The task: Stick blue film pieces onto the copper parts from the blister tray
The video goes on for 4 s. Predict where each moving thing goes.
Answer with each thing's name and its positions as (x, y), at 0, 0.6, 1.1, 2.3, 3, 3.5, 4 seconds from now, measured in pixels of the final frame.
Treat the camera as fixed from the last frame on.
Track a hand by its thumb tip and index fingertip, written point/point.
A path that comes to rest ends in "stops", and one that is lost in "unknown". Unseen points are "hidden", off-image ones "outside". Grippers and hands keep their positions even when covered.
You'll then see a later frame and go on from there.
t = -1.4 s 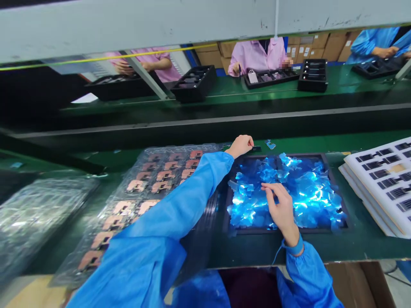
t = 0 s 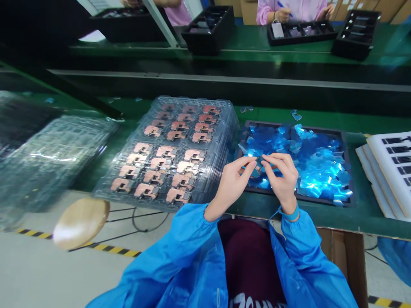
small copper part: (259, 161) (252, 153) (249, 152) (188, 114) hidden hidden (188, 109)
small copper part with blue film: hidden hidden hidden hidden (318, 121) (311, 104) (269, 156)
left hand: (259, 162)/(261, 162) (252, 156)/(252, 153) (250, 152)/(246, 152) (190, 111)/(190, 114) (314, 120)/(324, 121) (314, 114)/(314, 113) (270, 159)/(262, 156)
right hand: (265, 162)/(261, 158) (267, 169)/(261, 169) (277, 157)/(276, 146) (269, 162)/(261, 160) (292, 166)/(280, 158) (296, 159)/(292, 150) (269, 160)/(273, 155)

